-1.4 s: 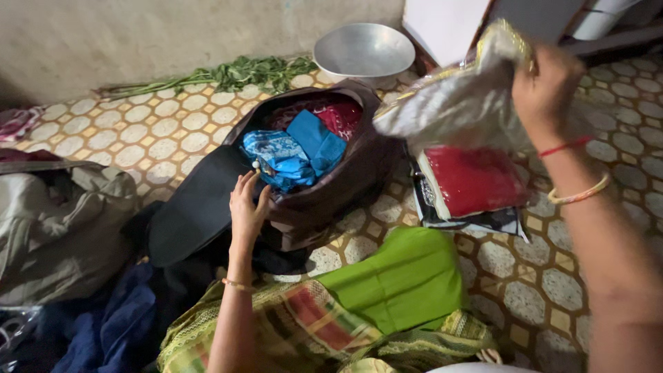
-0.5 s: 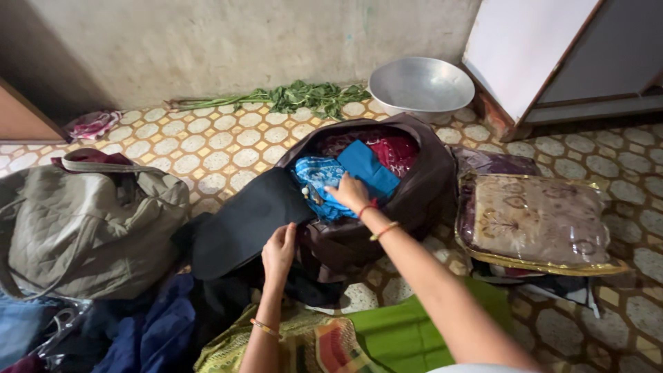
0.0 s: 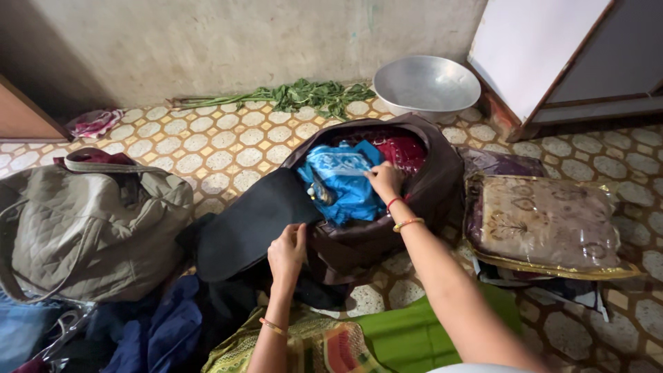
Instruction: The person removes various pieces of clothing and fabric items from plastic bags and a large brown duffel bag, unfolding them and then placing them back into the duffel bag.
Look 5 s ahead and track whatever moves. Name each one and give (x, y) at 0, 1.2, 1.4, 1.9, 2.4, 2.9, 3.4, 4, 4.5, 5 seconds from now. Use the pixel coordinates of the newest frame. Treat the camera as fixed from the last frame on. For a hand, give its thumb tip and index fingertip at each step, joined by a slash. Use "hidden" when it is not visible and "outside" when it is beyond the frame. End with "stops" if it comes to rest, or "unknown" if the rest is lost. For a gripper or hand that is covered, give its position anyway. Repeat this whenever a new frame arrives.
brown duffel bag: (363, 197) (363, 197) (363, 197) (363, 197) (363, 197) (363, 197) (363, 197) (363, 197) (376, 189) (380, 215)
light blue patterned cloth: (344, 182) (339, 184) (342, 170) (489, 126) outside (660, 173) (563, 159) (568, 205) (558, 221) (558, 221)
left hand: (303, 226)/(299, 228) (317, 232)/(314, 234) (318, 237)/(311, 241) (314, 235)/(314, 237) (549, 285)/(577, 301) (483, 191)/(510, 186) (574, 219)/(560, 194) (575, 220)/(564, 194) (392, 206)/(391, 196) (406, 253)/(394, 257)
right hand: (362, 175)/(370, 175) (351, 186)/(352, 181) (353, 168)/(355, 158) (548, 76)/(538, 70) outside outside (613, 200)/(621, 188) (587, 241)/(594, 242) (656, 232)/outside (372, 219)/(370, 193)

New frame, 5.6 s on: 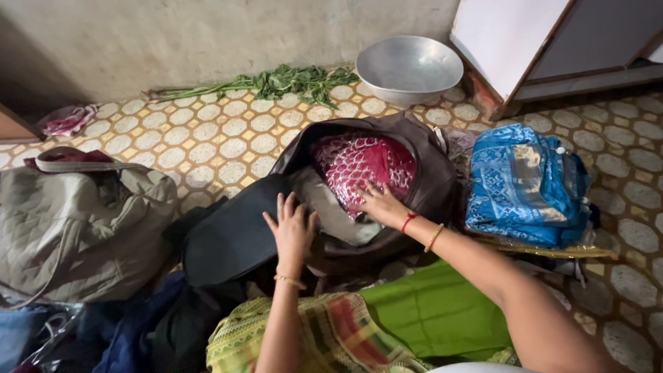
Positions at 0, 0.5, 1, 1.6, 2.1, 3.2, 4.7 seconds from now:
pink patterned garment in clear cover: (365, 169) (346, 172) (291, 217) (354, 198) (533, 138) (504, 162) (504, 162)
grey plastic bag: hidden (398, 165) (398, 165) (398, 165) (398, 165) (373, 168) (318, 221)
left hand: (314, 214)/(304, 207) (316, 208)/(308, 202) (289, 233)/(309, 224) (340, 220)/(349, 218) (350, 185)/(355, 181) (325, 207)/(320, 202) (292, 234)/(319, 224)
right hand: (368, 216)/(349, 204) (382, 179)/(373, 170) (367, 293)/(356, 287) (466, 228)/(435, 224) (560, 170)/(545, 167) (362, 188)/(362, 191) (335, 237)/(351, 204)

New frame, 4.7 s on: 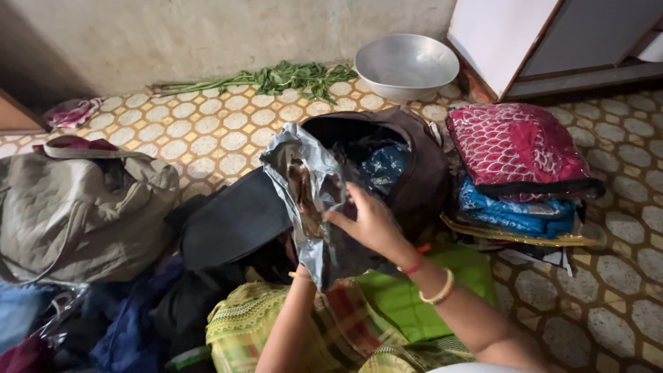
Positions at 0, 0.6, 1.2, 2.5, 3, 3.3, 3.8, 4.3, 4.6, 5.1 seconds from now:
grey plastic bag: (316, 202) (329, 213) (467, 134) (553, 135) stops
white floral garment in clear cover: (332, 186) (332, 186) (332, 186) (332, 186) (332, 197) (333, 187) (339, 172) (436, 144) (445, 203) outside
left hand: (290, 219)/(316, 211) (305, 219)/(328, 214) (318, 178)/(347, 131) (306, 198)/(300, 190) (303, 203)/(298, 189) (300, 203)/(297, 188) (299, 205)/(291, 181) (319, 187)/(327, 174) (379, 192)/(385, 192) (431, 192)/(444, 189)
right hand: (331, 216)/(347, 185) (382, 248)/(366, 198) (553, 132)/(547, 130) (362, 168)/(367, 159) (340, 190)/(353, 199) (345, 174)/(347, 184) (340, 142)/(345, 150) (513, 169)/(504, 152) (550, 203)/(535, 197) outside

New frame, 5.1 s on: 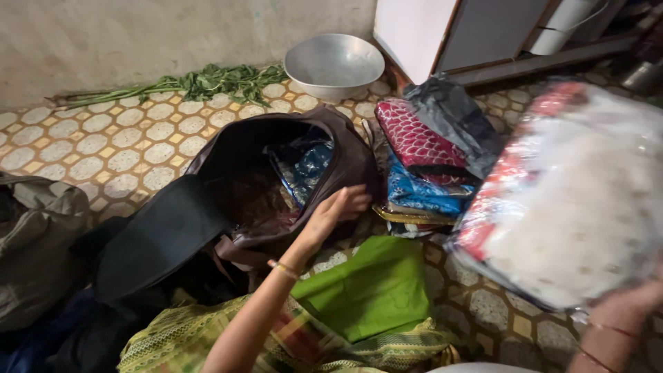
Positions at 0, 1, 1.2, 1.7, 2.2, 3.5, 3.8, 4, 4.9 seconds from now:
white floral garment in clear cover: (570, 197) (530, 247) stops
red and gold garment in clear cover: (259, 202) (259, 202) (259, 202) (252, 191) (241, 212) (388, 147) (437, 125) (430, 152) (419, 156)
left hand: (345, 190)/(361, 185) (264, 237)/(260, 240) (268, 237)/(261, 239) (243, 211)/(234, 207) (215, 212)/(200, 189) (218, 212)/(206, 190) (219, 215)/(207, 194) (222, 214)/(210, 193) (226, 210)/(212, 192)
right hand: (614, 240)/(616, 240) (268, 199)/(273, 196) (275, 210)/(284, 196) (268, 200)/(277, 197) (229, 189)/(234, 183) unknown

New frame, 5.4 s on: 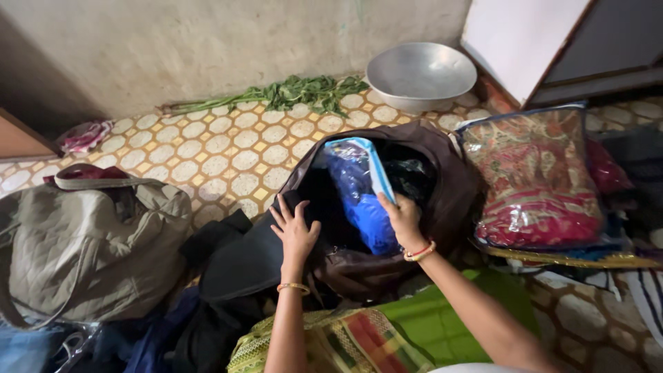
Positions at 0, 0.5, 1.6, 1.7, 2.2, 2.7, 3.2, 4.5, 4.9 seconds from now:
royal blue garment in blue-trimmed cover: (360, 195) (442, 164) (410, 228) (412, 227) (420, 221) (422, 227) (464, 228) (439, 241) (433, 238)
left hand: (317, 222)/(305, 201) (322, 229)/(329, 213) (363, 261)/(352, 268) (369, 270)/(357, 275) (350, 264)/(344, 272) (352, 236)/(345, 243) (428, 213)/(407, 214) (364, 206)/(368, 199) (343, 195)/(355, 206)
right hand: (382, 196)/(379, 201) (503, 169)/(470, 163) (453, 200)/(444, 205) (454, 200)/(444, 203) (467, 198)/(455, 205) (463, 203)/(451, 206) (496, 217)/(483, 212) (481, 206)/(475, 215) (477, 177)/(472, 182)

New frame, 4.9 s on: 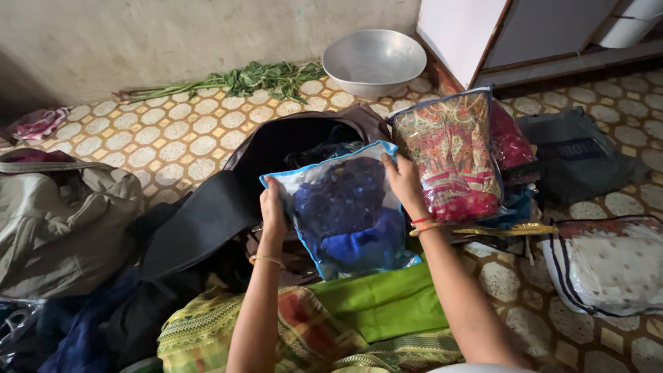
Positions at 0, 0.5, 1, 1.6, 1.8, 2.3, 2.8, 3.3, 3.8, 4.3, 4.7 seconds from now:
royal blue garment in blue-trimmed cover: (342, 211) (337, 214) (334, 214) (338, 215) (336, 212) (318, 181) (322, 206) (318, 205) (354, 179) (557, 327) (566, 329)
left hand: (269, 178)/(284, 188) (278, 196)/(280, 197) (275, 199)/(281, 203) (287, 208)/(283, 215) (283, 206)/(287, 211) (254, 164)/(260, 171) (271, 191)/(280, 204) (282, 199)/(287, 202) (302, 170)/(315, 169) (307, 183)/(307, 181) (320, 242)/(307, 225)
right hand: (384, 155)/(385, 160) (381, 175)/(383, 174) (382, 183)/(385, 189) (385, 185)/(388, 191) (387, 185)/(389, 191) (371, 140)/(372, 148) (368, 170)/(367, 177) (368, 196)/(366, 190) (413, 187)/(411, 182) outside (433, 201)/(431, 193)

